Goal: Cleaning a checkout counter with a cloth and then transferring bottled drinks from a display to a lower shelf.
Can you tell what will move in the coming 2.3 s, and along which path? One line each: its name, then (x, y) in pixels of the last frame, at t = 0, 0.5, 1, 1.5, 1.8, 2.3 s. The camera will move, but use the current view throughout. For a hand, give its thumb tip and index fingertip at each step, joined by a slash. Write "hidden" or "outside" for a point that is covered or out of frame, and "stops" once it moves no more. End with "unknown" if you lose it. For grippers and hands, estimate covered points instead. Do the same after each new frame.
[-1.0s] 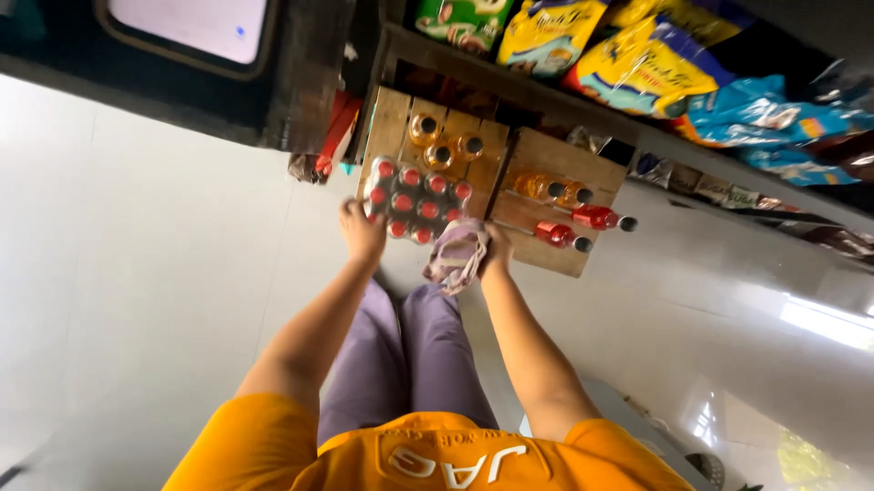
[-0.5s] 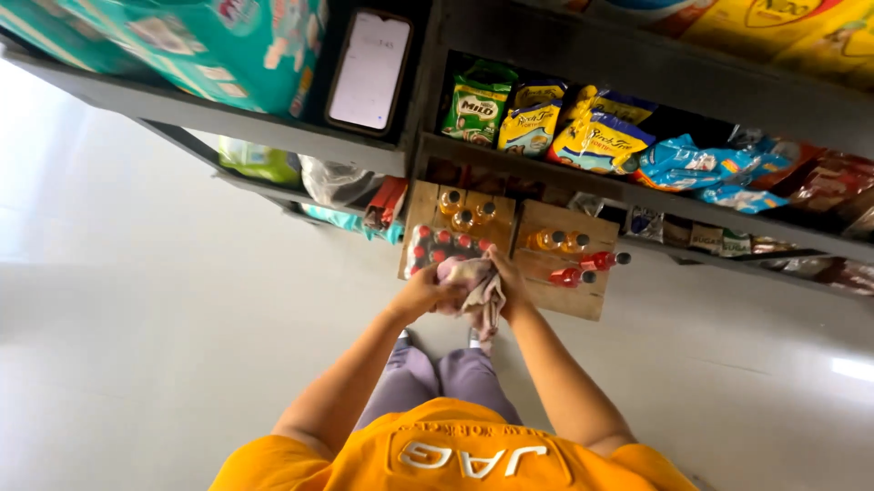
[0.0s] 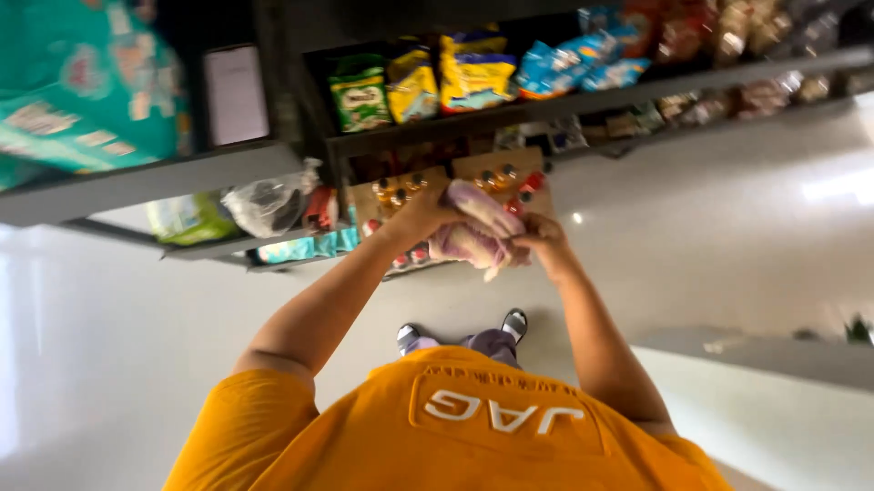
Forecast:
purple and cream striped cloth: (477, 228) (752, 238) outside outside outside outside
left hand: (473, 222)/(465, 194) (740, 228)/(764, 189) outside outside outside outside
right hand: (513, 241)/(511, 224) (785, 266)/(815, 246) outside outside outside outside

